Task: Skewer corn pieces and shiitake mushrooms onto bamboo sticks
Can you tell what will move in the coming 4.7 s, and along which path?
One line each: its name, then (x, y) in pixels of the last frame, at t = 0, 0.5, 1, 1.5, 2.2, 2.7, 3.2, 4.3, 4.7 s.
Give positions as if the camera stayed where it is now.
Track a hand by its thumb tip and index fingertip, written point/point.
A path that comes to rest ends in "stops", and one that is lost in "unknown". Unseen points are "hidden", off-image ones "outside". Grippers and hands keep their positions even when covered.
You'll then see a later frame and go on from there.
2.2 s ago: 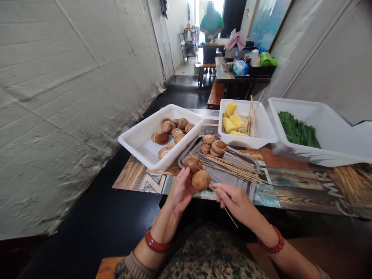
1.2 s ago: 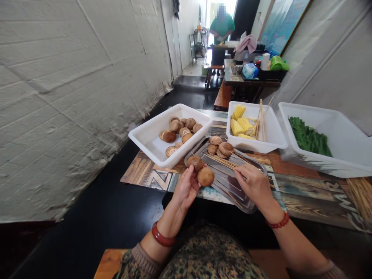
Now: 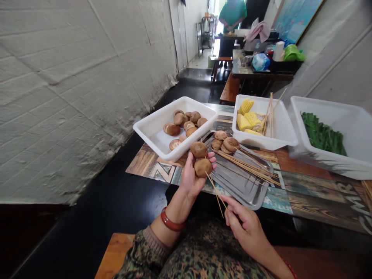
bamboo skewer with two shiitake mushrooms: (201, 160) (200, 161) (200, 162) (199, 160) (195, 158) (192, 159) stops
bamboo skewer: (224, 205) (265, 188) (243, 200) (223, 194) (221, 197) (219, 199) (218, 201) (215, 202) (217, 198)
left hand: (193, 152)/(206, 150) (192, 153)/(204, 151) (188, 153)/(204, 152) (186, 151)/(204, 150) (183, 149)/(199, 148) (181, 149)/(195, 148) (179, 150)/(195, 150) (177, 153)/(194, 151) (183, 152)/(197, 151)
right hand: (229, 210)/(219, 197) (258, 177)/(249, 168) (243, 201)/(231, 190) (230, 208)/(220, 189) (226, 212)/(217, 195) (224, 213)/(215, 197) (223, 212)/(214, 195) (217, 208)/(212, 195) (221, 205)/(216, 202)

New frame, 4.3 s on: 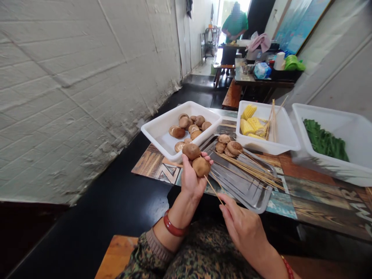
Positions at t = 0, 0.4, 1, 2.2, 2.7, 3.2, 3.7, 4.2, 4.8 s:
bamboo skewer with two shiitake mushrooms: (197, 160) (199, 161) (201, 160) (205, 166) (205, 167) (206, 167) (208, 167) (209, 167) (209, 170)
bamboo skewer: (221, 201) (223, 198) (222, 196) (218, 192) (219, 195) (221, 195) (229, 204) (229, 211) (225, 211)
left hand: (184, 153)/(201, 152) (190, 153)/(203, 152) (193, 153)/(206, 153) (194, 157)/(210, 158) (194, 158)/(210, 159) (195, 158)/(212, 158) (197, 157)/(214, 158) stops
right hand: (224, 207)/(218, 194) (227, 205)/(222, 202) (226, 200)/(219, 198) (218, 193)/(213, 193) (221, 197)/(212, 189) (223, 196)/(212, 190) (224, 197)/(213, 190) (221, 195)/(212, 197) (214, 192)/(216, 203)

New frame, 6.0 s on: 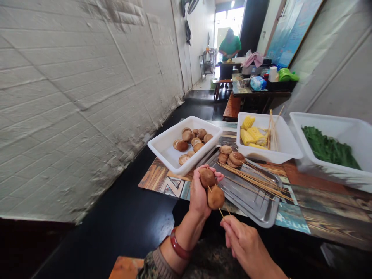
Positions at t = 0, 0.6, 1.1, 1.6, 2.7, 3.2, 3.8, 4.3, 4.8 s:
bamboo skewer with two shiitake mushrooms: (212, 190) (213, 190) (214, 191) (212, 183) (219, 179) (238, 156) (235, 148) (232, 152) (232, 152)
bamboo skewer: (224, 219) (223, 218) (226, 224) (225, 217) (236, 205) (256, 171) (256, 160) hidden hidden
bunch of loose bamboo skewers: (256, 182) (256, 182) (256, 182) (256, 182) (256, 182) (256, 182) (256, 182) (246, 174) (237, 180)
left hand: (198, 169)/(209, 168) (199, 168)/(209, 168) (200, 169)/(211, 169) (201, 165)/(211, 163) (216, 164)/(217, 161) (229, 183)/(229, 176) (230, 186)/(232, 182) (230, 188)/(232, 183) (230, 190)/(232, 185)
right hand: (226, 224)/(223, 235) (224, 218)/(220, 229) (217, 213)/(220, 229) (227, 220)/(227, 230) (238, 206)/(234, 189) (258, 176)/(253, 164) (268, 164)/(261, 156) (248, 184)/(247, 170) (247, 186)/(243, 186)

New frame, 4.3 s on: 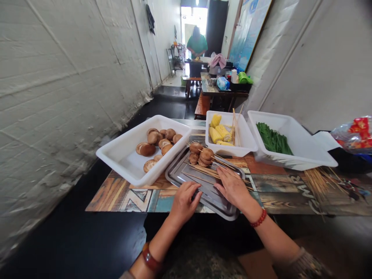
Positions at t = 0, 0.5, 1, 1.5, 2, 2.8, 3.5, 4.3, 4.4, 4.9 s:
bamboo skewer: hidden hidden hidden (209, 180) (221, 168) (209, 193) (203, 208) (205, 209) (206, 210) (212, 213)
pale brown shiitake mushroom: hidden hidden hidden hidden hidden hidden (153, 161) (157, 159) (160, 167) (177, 185)
bunch of loose bamboo skewers: (215, 174) (207, 182) (203, 184) (217, 190) stops
left hand: (200, 192)/(202, 187) (200, 194)/(202, 188) (199, 197)/(201, 190) (199, 194)/(200, 188) (197, 191)/(200, 187) (189, 195)/(189, 201) (157, 159)/(157, 159) (163, 168)/(158, 149) (167, 176)/(162, 156) (176, 184)/(178, 171)
right hand: (217, 183)/(216, 170) (216, 186)/(213, 186) (211, 186)/(205, 182) (206, 180)/(200, 178) (216, 170)/(216, 170) (204, 196)/(195, 192) (192, 189)/(189, 190) (193, 192)/(189, 191) (195, 191)/(190, 191) (199, 200)/(194, 193)

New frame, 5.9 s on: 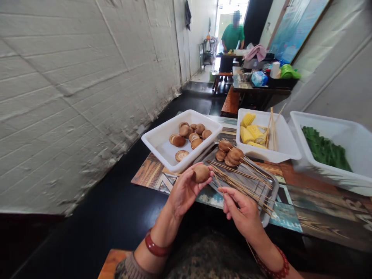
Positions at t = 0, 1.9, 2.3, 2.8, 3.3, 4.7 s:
bamboo skewer: (235, 215) (228, 203) (233, 208) (236, 218) (232, 213) (228, 215)
large golden-brown shiitake mushroom: hidden hidden (197, 160) (205, 173) (203, 174) (205, 179)
right hand: (224, 195)/(216, 192) (219, 186)/(214, 181) (225, 193)/(217, 184) (229, 205)/(220, 193) (225, 204)/(215, 193) (223, 204)/(215, 201)

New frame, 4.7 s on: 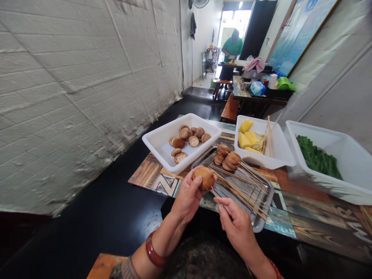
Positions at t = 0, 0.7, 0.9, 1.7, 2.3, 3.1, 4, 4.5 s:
bamboo skewer: (226, 215) (229, 219) (228, 221) (227, 225) (226, 223) (225, 224) (228, 218) (229, 220)
large golden-brown shiitake mushroom: (204, 179) (207, 180) (207, 182) (209, 189) (207, 188) (207, 188) (211, 186) (211, 186)
left hand: (204, 177)/(203, 168) (205, 177)/(206, 169) (208, 177)/(207, 167) (213, 184)/(209, 177) (209, 182)/(208, 174) (211, 182)/(209, 177) (177, 145)/(176, 147) (184, 152)/(181, 153)
right hand: (221, 205)/(213, 202) (219, 199)/(216, 203) (219, 203)/(215, 205) (220, 211)/(216, 220) (217, 203)/(214, 214) (218, 202)/(215, 212) (221, 196)/(217, 205) (221, 194)/(216, 205)

